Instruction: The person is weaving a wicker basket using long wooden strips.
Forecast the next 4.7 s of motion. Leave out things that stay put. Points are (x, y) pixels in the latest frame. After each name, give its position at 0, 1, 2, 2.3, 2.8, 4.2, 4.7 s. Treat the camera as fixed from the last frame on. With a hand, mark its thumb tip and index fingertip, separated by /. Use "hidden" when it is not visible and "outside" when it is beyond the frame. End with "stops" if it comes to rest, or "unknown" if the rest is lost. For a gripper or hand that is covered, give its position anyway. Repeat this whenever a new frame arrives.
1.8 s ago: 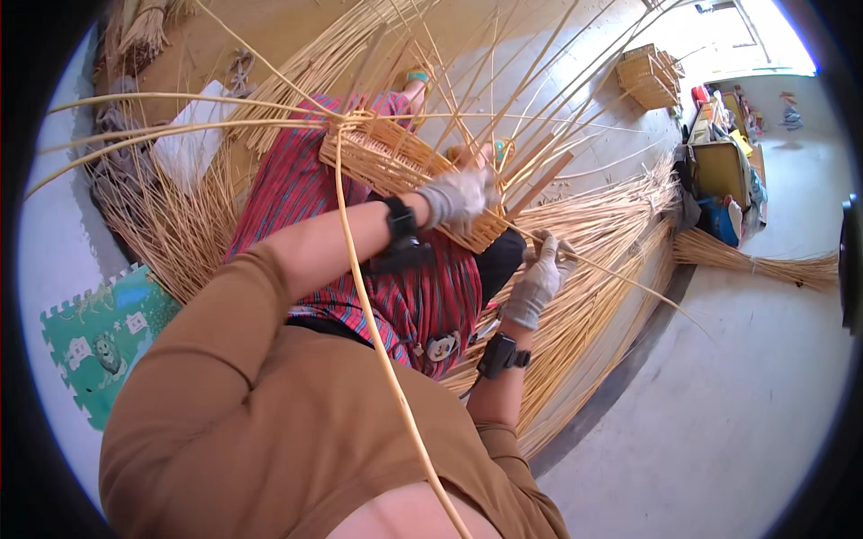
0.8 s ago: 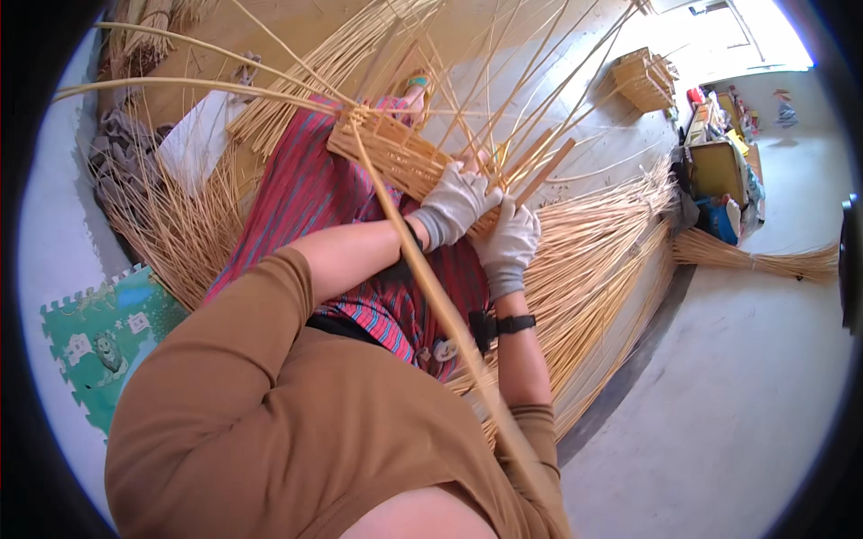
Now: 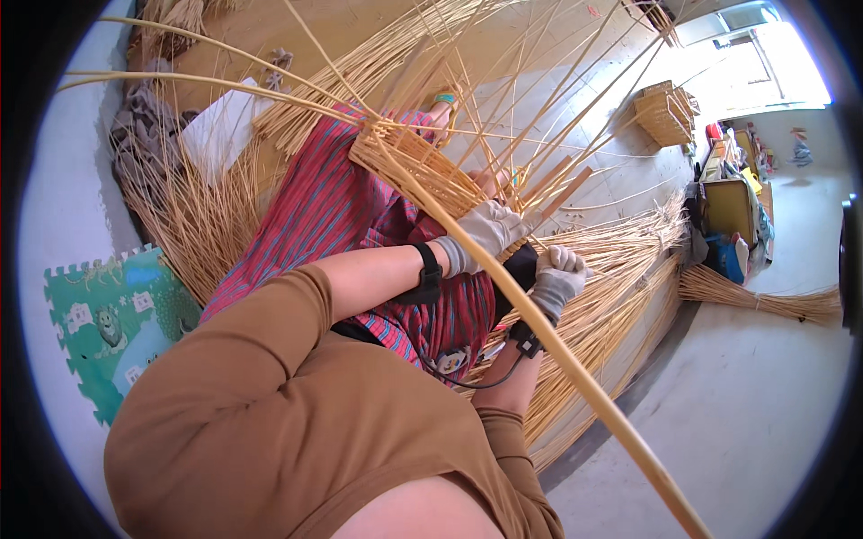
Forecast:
partly woven wicker basket: (425, 178) (431, 182) (433, 187) (438, 195) (416, 180) (485, 227) (445, 211)
long wicker strip: (537, 243) (557, 186) hidden hidden hidden hidden hidden
long wicker strip: hidden hidden hidden hidden hidden outside (455, 270)
long wicker strip: (539, 323) (420, 337) (497, 305) (647, 333) (685, 330) (660, 302) (504, 375)
left hand: (499, 263)/(531, 225) (560, 190)/(553, 187) (373, 172)/(374, 138) (376, 181)/(384, 145) (398, 183)/(395, 144) (390, 181)/(400, 135) (402, 87)/(429, 126)
right hand: (592, 274)/(580, 271) (519, 226)/(533, 229) (472, 241)/(509, 210) (483, 255)/(515, 220) (320, 84)/(345, 79) (363, 67)/(375, 44) (333, 197)/(329, 188)

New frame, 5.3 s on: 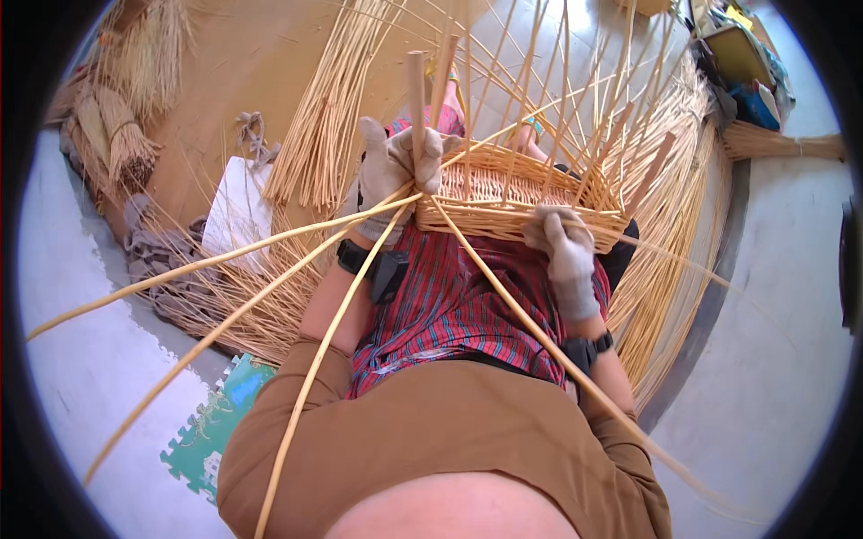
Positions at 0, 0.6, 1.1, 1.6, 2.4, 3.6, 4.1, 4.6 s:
partly woven wicker basket: (512, 199) (510, 195) (505, 195) (492, 187) (511, 192) (492, 194) (486, 186) (502, 191)
long wicker strip: (627, 240) (632, 216) (663, 205) (489, 84) (673, 184) (634, 157) (648, 226) hidden
long wicker strip: (553, 350) (556, 356) (547, 343) (570, 334) (547, 328) (491, 364) (540, 350) (601, 220)
long wicker strip: (317, 364) (271, 378) (260, 400) (241, 384) (216, 350) (216, 339) (192, 340) (169, 327)
left hand: (357, 121)/(436, 151) (426, 202)/(437, 168) (460, 201)/(426, 167) (449, 189)/(424, 163) (499, 196)/(494, 176) (562, 195)/(550, 187) (560, 215)/(553, 171) (427, 224)/(422, 179)
right hand: (549, 214)/(538, 210) (553, 200)/(552, 193) (541, 191)/(542, 185) (458, 90)/(455, 80) (590, 189)/(585, 175) (620, 181)/(626, 170) (581, 242)/(585, 214) (563, 213)/(573, 206)

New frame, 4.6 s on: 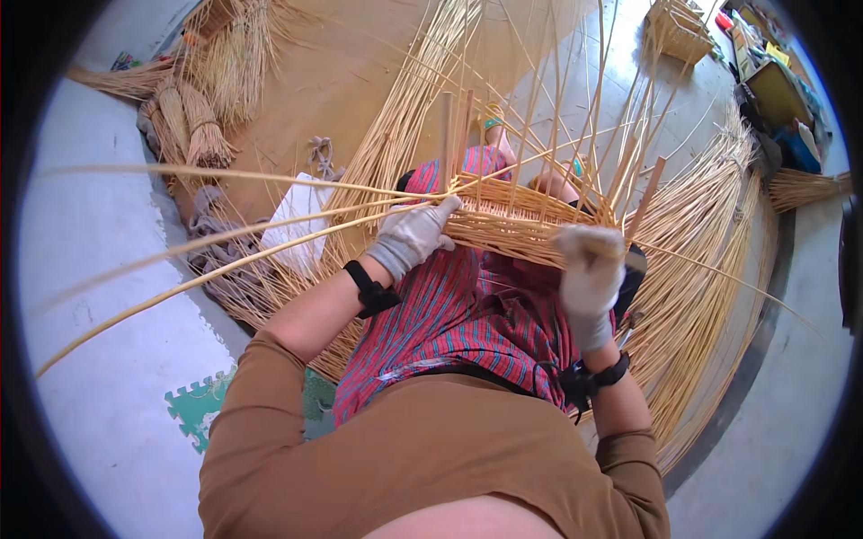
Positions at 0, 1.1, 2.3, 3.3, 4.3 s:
partly woven wicker basket: (523, 222) (567, 238) (526, 227) (509, 223) (532, 233)
long wicker strip: (600, 245) (551, 151) (592, 109) (643, 147) hidden
long wicker strip: (216, 274) (267, 289) (265, 275) (266, 254) (461, 280)
left hand: (453, 244)/(453, 205) (497, 194)/(495, 196) (542, 224)/(538, 210) (598, 237)/(594, 222) (423, 146)/(465, 156)
right hand: (564, 237)/(573, 231) (518, 197)/(518, 168) (589, 159)/(601, 134) (654, 167)/(673, 137) (447, 280)/(442, 282)

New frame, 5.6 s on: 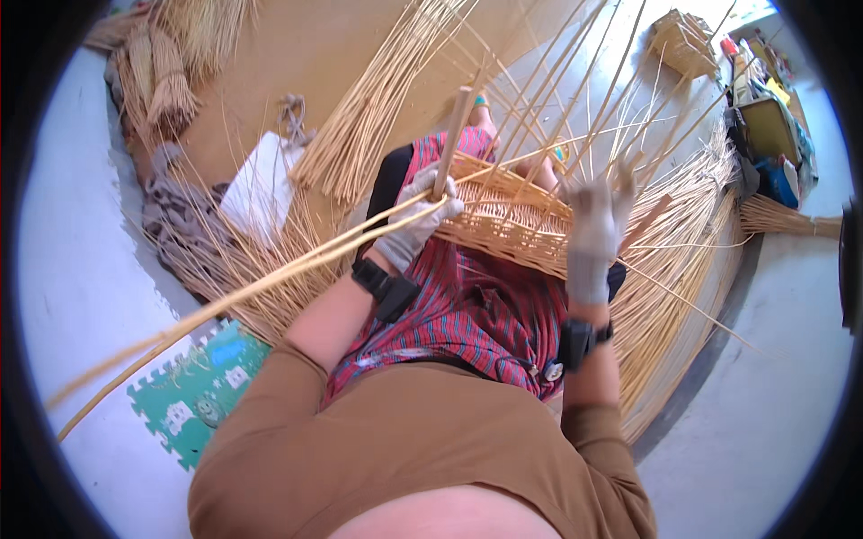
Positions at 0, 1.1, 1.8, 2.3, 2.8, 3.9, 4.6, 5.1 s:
partly woven wicker basket: (510, 220) (520, 223) (515, 228) (496, 218) (502, 219) (529, 227) (520, 225) (528, 226)
long wicker strip: (634, 202) (675, 272) (692, 251) (690, 236) (635, 158) hidden hidden hidden
long wicker strip: (243, 294) (232, 199) (222, 219) (220, 214) (223, 202) (184, 227) (170, 264) (192, 219)
left hand: (462, 206)/(454, 193) (502, 222)/(506, 200) (532, 201)/(506, 186) (566, 226)/(563, 208) (572, 219)/(563, 224) (429, 230)/(429, 185) (422, 233)/(419, 189) (476, 196)/(474, 187)
right hand: (595, 192)/(604, 167) (604, 235)/(601, 224) (609, 235)/(605, 233) (624, 232)/(633, 221) (619, 170)/(630, 140) (487, 114)/(496, 114) (570, 215)/(545, 209) (566, 223)/(561, 218)

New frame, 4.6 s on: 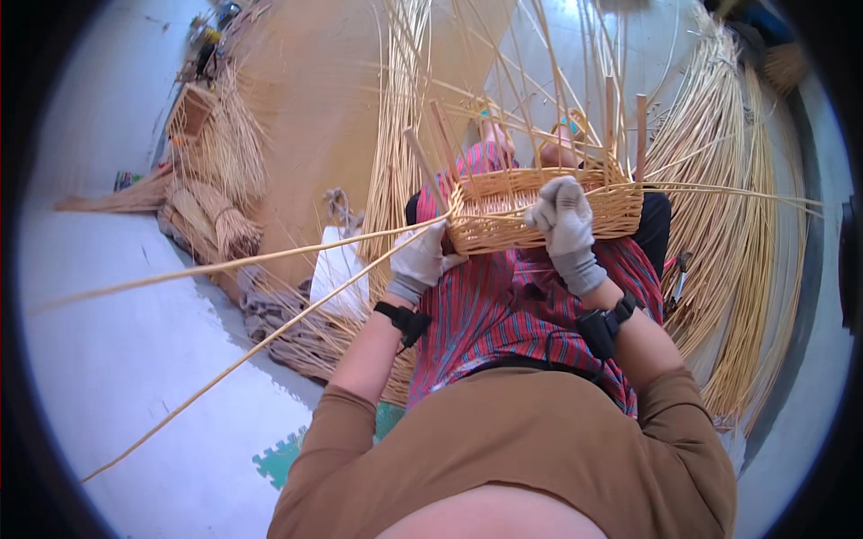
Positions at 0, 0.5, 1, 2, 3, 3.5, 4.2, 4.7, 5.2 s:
partly woven wicker basket: (537, 210) (548, 208) (542, 204) (540, 213) (520, 207) (503, 220) (510, 206) (527, 210) (525, 200)
long wicker strip: (263, 344) (271, 308) (293, 299) (297, 279) (305, 270) (310, 266) (312, 277) (307, 269) (315, 261)
left hand: (465, 256)/(444, 221) (492, 204)/(489, 197) (501, 194)/(489, 203) (557, 182)/(543, 178) (622, 195)/(600, 140) (607, 184)/(598, 158) (646, 118)/(618, 91) (607, 211)/(615, 182) (632, 195)/(621, 162)
right hand: (567, 177)/(542, 185) (579, 187)/(574, 185) (565, 141)/(560, 121) (636, 160)/(637, 141) (687, 126)/(685, 113) (585, 194)/(572, 172) (613, 169)/(624, 162) (608, 61)/(608, 50) (701, 200)/(696, 201)

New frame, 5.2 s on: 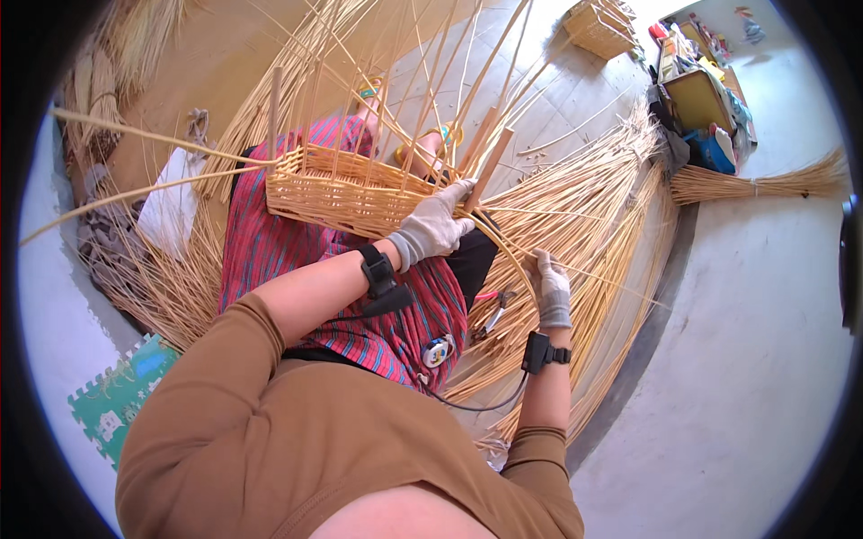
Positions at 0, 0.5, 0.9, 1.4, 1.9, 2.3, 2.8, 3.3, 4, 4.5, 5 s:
long wicker strip: (142, 191) (131, 221) (148, 208) (131, 222) (144, 215) (151, 215) (151, 214) (135, 241) (405, 207) (429, 226) (353, 93)
left hand: (467, 224)/(470, 190) (434, 199)/(437, 189) (404, 181)/(425, 181) (407, 174)/(424, 187) (425, 173)/(431, 183) (498, 169)/(488, 138) (459, 221)/(462, 189) (267, 192)/(276, 187) (255, 123)/(293, 145) (314, 192)/(292, 178) (311, 184)/(294, 187)
right hand: (538, 251)/(533, 250) (413, 171)/(406, 154) (446, 220)/(479, 201) (452, 222)/(487, 197) (444, 211)/(470, 206) (459, 204)/(470, 210) (464, 199)/(478, 200) (347, 212)/(352, 188) (395, 178)/(378, 172) (366, 205)/(369, 193) (336, 87)/(353, 40)

